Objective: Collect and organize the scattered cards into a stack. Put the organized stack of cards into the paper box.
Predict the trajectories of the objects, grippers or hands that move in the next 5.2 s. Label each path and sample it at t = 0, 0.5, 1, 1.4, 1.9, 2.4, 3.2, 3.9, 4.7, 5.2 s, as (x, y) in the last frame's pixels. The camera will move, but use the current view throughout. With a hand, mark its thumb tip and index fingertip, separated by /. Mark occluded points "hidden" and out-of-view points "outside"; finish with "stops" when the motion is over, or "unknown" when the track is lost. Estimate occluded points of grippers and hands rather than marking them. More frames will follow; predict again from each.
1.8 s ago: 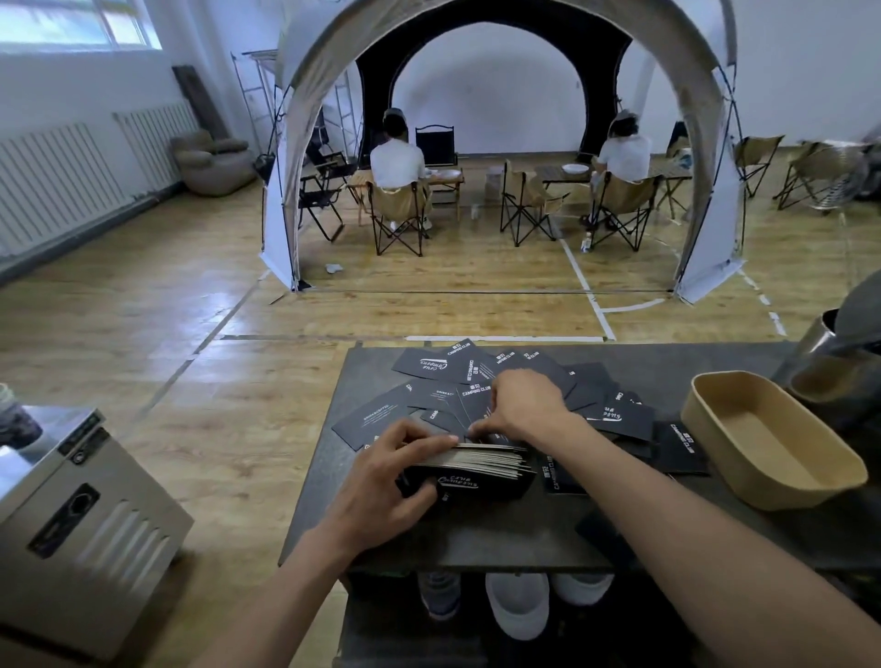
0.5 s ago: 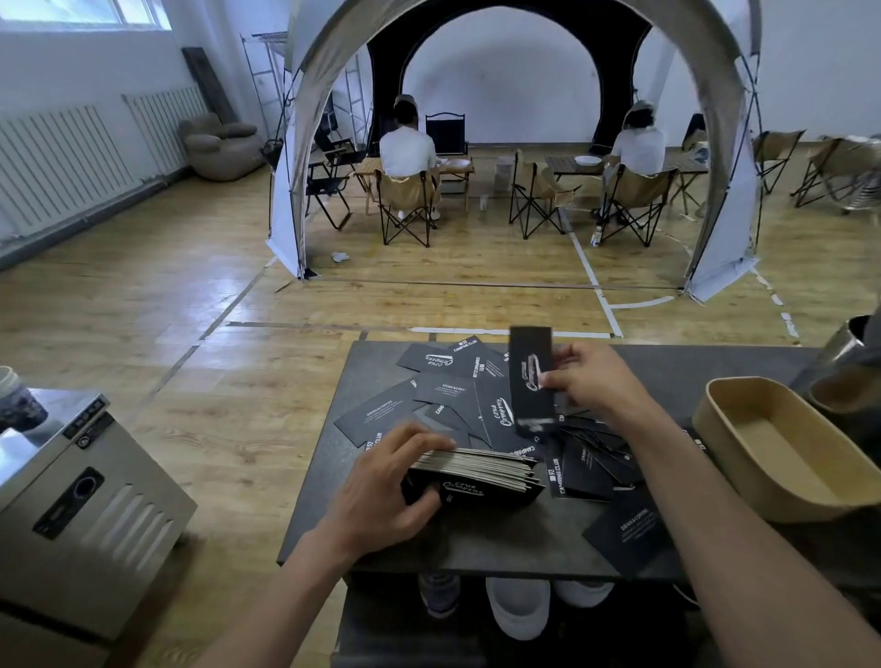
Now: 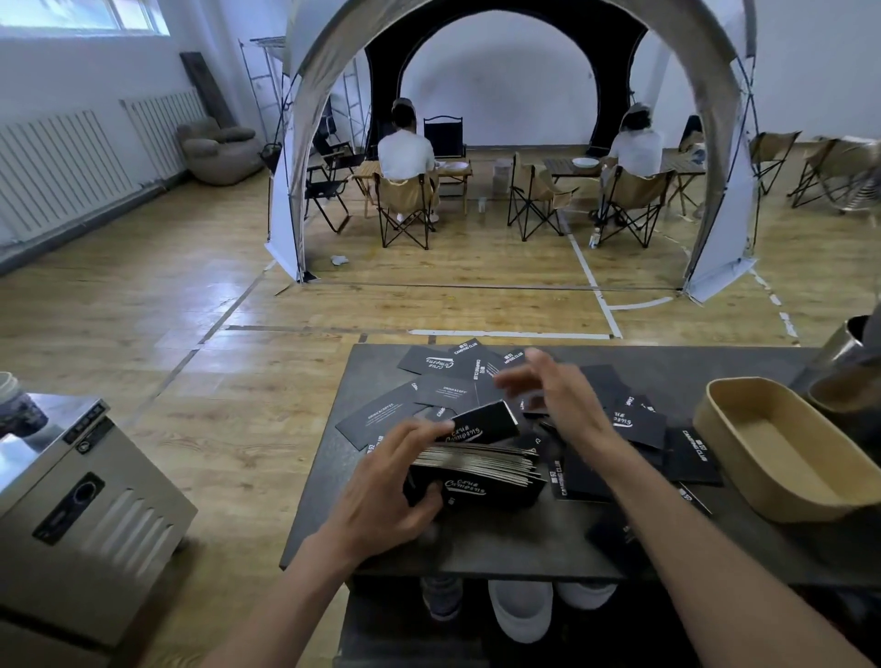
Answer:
stack of black cards: (476, 472) (478, 474) (479, 474) (476, 473) (496, 462) (504, 441) (507, 448) stops
black printed card: (483, 424) (516, 394) hidden hidden hidden hidden hidden hidden hidden hidden
black printed card: hidden hidden (483, 404) (512, 378) (509, 439) hidden hidden hidden hidden hidden
black printed card: hidden hidden hidden hidden hidden hidden (569, 384) (562, 379) (523, 354) (500, 381)
left hand: (438, 485)/(451, 424) (438, 491)/(464, 434) (439, 489)/(461, 440) (440, 493)/(452, 424) (463, 477)/(478, 427) (484, 465)/(493, 404) (479, 464)/(487, 409) (485, 464)/(502, 411) (488, 468)/(481, 392) (488, 469)/(463, 370)
right hand: (519, 358)/(496, 385) (531, 360)/(527, 352) (484, 439)/(464, 383) (514, 347)/(512, 334) (549, 437)/(519, 433) (542, 410)/(527, 397) (572, 400)/(589, 382) (554, 396)/(580, 381) (550, 354)/(544, 363) (523, 391)/(519, 361)

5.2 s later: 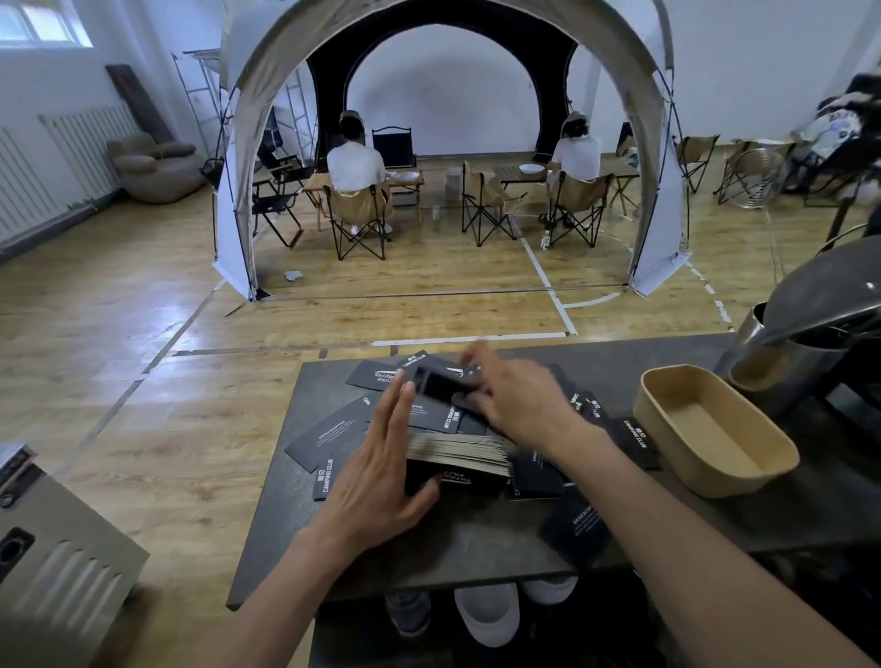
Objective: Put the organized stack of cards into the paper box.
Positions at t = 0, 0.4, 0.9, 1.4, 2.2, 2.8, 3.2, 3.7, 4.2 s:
stack of black cards: (457, 459) (460, 461) (485, 469) (508, 463) stops
black printed card: (503, 404) (503, 402) (490, 442) hidden hidden hidden hidden hidden hidden
black printed card: hidden hidden hidden hidden (532, 411) (513, 408) (520, 412) hidden hidden
left hand: (441, 477)/(409, 381) (438, 474)/(437, 437) (467, 487)/(473, 411) (492, 479)/(492, 412) (494, 487)/(506, 436) (490, 481)/(501, 429) (491, 485)/(505, 421) (491, 482)/(504, 426) (494, 487)/(507, 414)
right hand: (471, 397)/(465, 367) (507, 421)/(529, 399) (512, 409)/(505, 430) (562, 396)/(568, 386) (536, 434)/(550, 409) (516, 430)/(528, 403) (542, 406)/(539, 391) (525, 393)/(531, 391) (542, 404)/(539, 390)

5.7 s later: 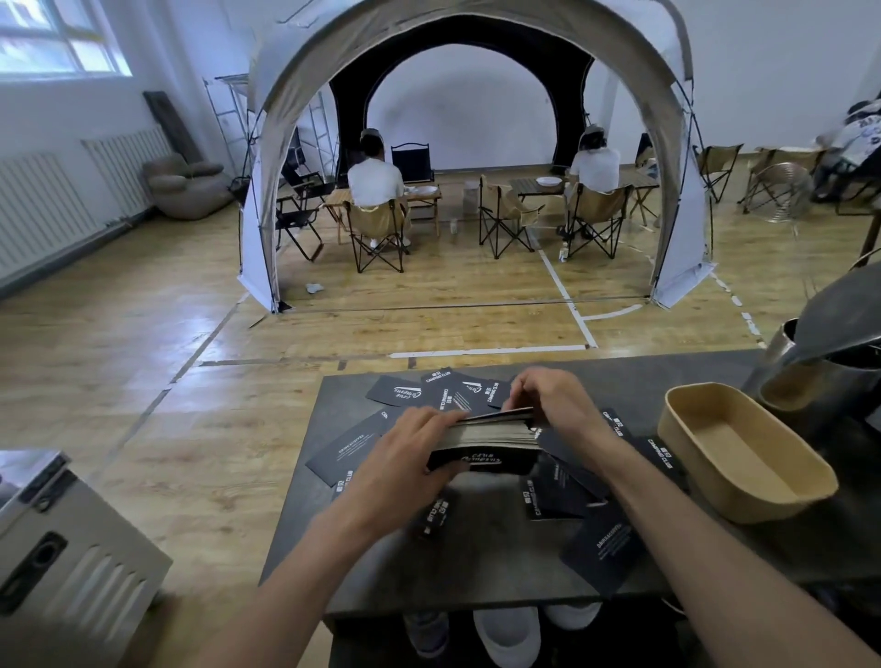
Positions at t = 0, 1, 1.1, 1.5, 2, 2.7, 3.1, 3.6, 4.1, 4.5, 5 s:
stack of black cards: (482, 443) (418, 456) (419, 455) (424, 457) (423, 459) (410, 470) (411, 475) (419, 479) (401, 465) (355, 494) (380, 492)
black printed card: hidden hidden hidden hidden (435, 410) (423, 415) (470, 362) (446, 408) hidden hidden hidden
black printed card: hidden hidden hidden hidden hidden hidden (378, 429) (378, 429) (377, 427) (343, 447) (380, 367)
left hand: (460, 463)/(463, 411) (399, 478)/(399, 418) (397, 477)/(400, 432) (410, 475)/(408, 427) (409, 484)/(405, 412) (398, 496)/(395, 427) (399, 496)/(394, 449) (409, 502)/(407, 452) (386, 491)/(379, 446) (341, 525)/(338, 479) (368, 517)/(363, 469)
right hand: (526, 387)/(510, 402) (444, 414)/(431, 424) (461, 380)/(452, 385) (442, 418)/(457, 401) (458, 368)/(453, 361) (448, 417)/(450, 407) (477, 389)/(456, 373) (446, 393)/(436, 407) (405, 422)/(402, 408) (356, 464)/(352, 421) (407, 359)/(402, 362)

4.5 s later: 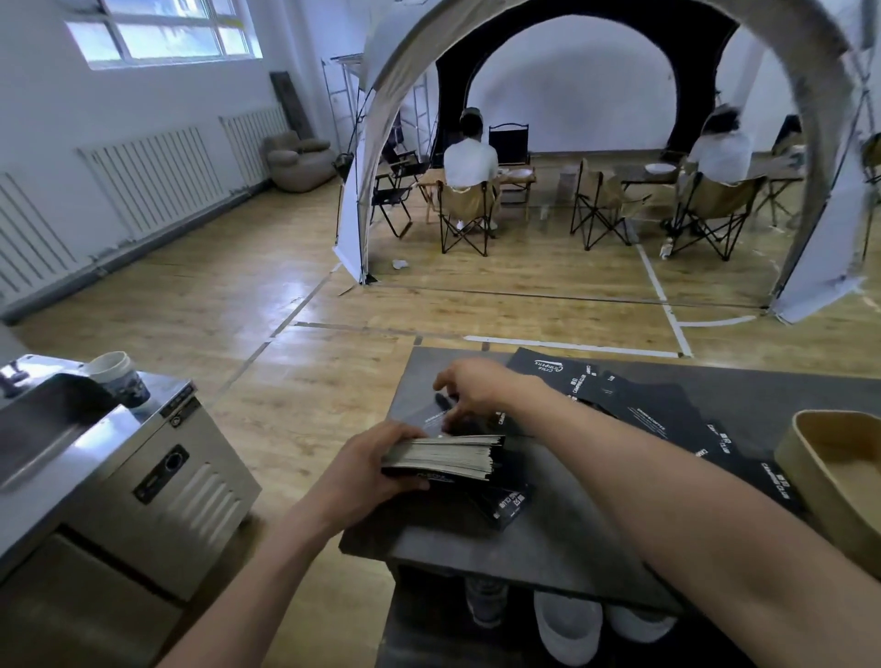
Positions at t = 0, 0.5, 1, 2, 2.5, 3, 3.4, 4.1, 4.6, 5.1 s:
stack of black cards: (440, 459) (464, 462) (468, 456) (455, 496) (453, 501) (460, 495) (458, 488) (503, 478) (518, 480) (507, 484)
black printed card: (429, 415) (479, 342) hidden hidden hidden hidden hidden hidden hidden hidden
black printed card: hidden hidden hidden hidden (471, 448) (482, 392) (472, 461) hidden hidden hidden
black printed card: hidden hidden hidden hidden hidden hidden hidden (565, 403) (542, 453) hidden
left hand: (425, 485)/(426, 442) (451, 482)/(450, 437) (460, 485)/(456, 408) (441, 532)/(448, 452) (431, 531)/(435, 476) (447, 528)/(447, 438) (443, 519)/(455, 452) (490, 508)/(503, 434) (501, 514)/(520, 442) (489, 510)/(497, 457)
right hand: (441, 432)/(439, 391) (507, 338)/(500, 341) (462, 402)/(467, 423) (495, 440)/(501, 440) (459, 469)/(503, 440) (510, 398)/(518, 371) (485, 422)/(471, 414) (585, 391)/(594, 382) (589, 432)/(546, 430) (526, 445)/(533, 410)

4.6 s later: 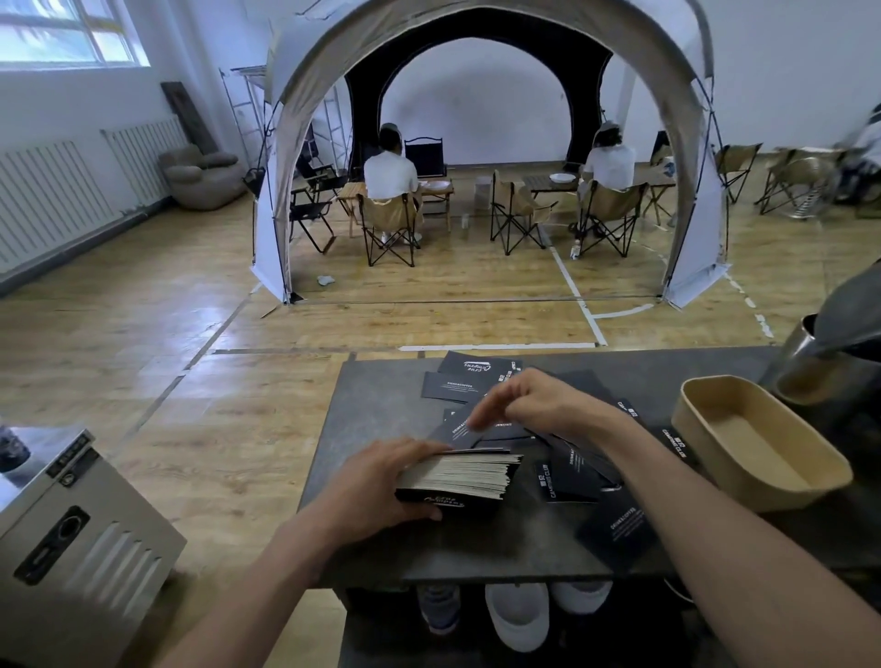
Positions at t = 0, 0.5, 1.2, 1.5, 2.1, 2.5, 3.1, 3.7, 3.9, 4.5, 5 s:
stack of black cards: (456, 479) (446, 485) (446, 481) (448, 477) (444, 483) (443, 490) (446, 485) (441, 463) (441, 469) (447, 473) (459, 467)
black printed card: hidden hidden hidden hidden hidden (466, 433) (470, 393) hidden hidden hidden hidden
black printed card: (454, 387) (454, 387) (454, 387) (454, 387) (454, 387) (454, 387) (454, 387) (454, 387) (442, 395) (530, 341) hidden
left hand: (443, 516)/(454, 441) (430, 514)/(434, 460) (432, 516)/(435, 442) (436, 515)/(431, 451) (436, 514)/(432, 422) (434, 521)/(433, 465) (433, 522)/(438, 446) (429, 502)/(431, 433) (427, 506)/(420, 452) (434, 507)/(426, 451) (447, 501)/(448, 432)
right hand: (517, 423)/(478, 427) (461, 444)/(465, 409) (483, 423)/(464, 424) (495, 449)/(485, 418) (474, 436)/(471, 441) (493, 462)/(491, 429) (485, 413)/(476, 393) (466, 402)/(468, 377) (454, 416)/(455, 372) (532, 332)/(514, 337) (473, 381)/(469, 378)

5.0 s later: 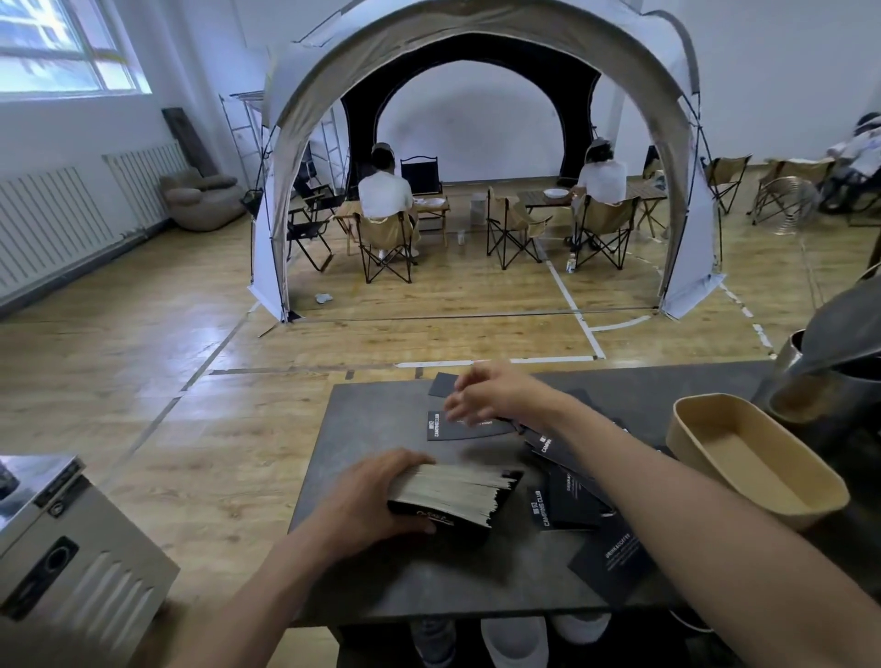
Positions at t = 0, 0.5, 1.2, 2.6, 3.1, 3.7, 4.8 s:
black printed card: (445, 386) (451, 380) (475, 455) hidden hidden hidden hidden
left hand: (437, 530)/(437, 458) (436, 530)/(415, 472) (440, 520)/(440, 451) (449, 518)/(454, 450) (450, 520)/(442, 453) (448, 521)/(439, 423) (461, 522)/(433, 408)
right hand: (463, 404)/(459, 401) (470, 374)/(464, 361) (511, 411)/(485, 393) (550, 389)/(547, 382) (504, 425)/(513, 400) (464, 460)/(466, 461) (503, 451)/(499, 447)

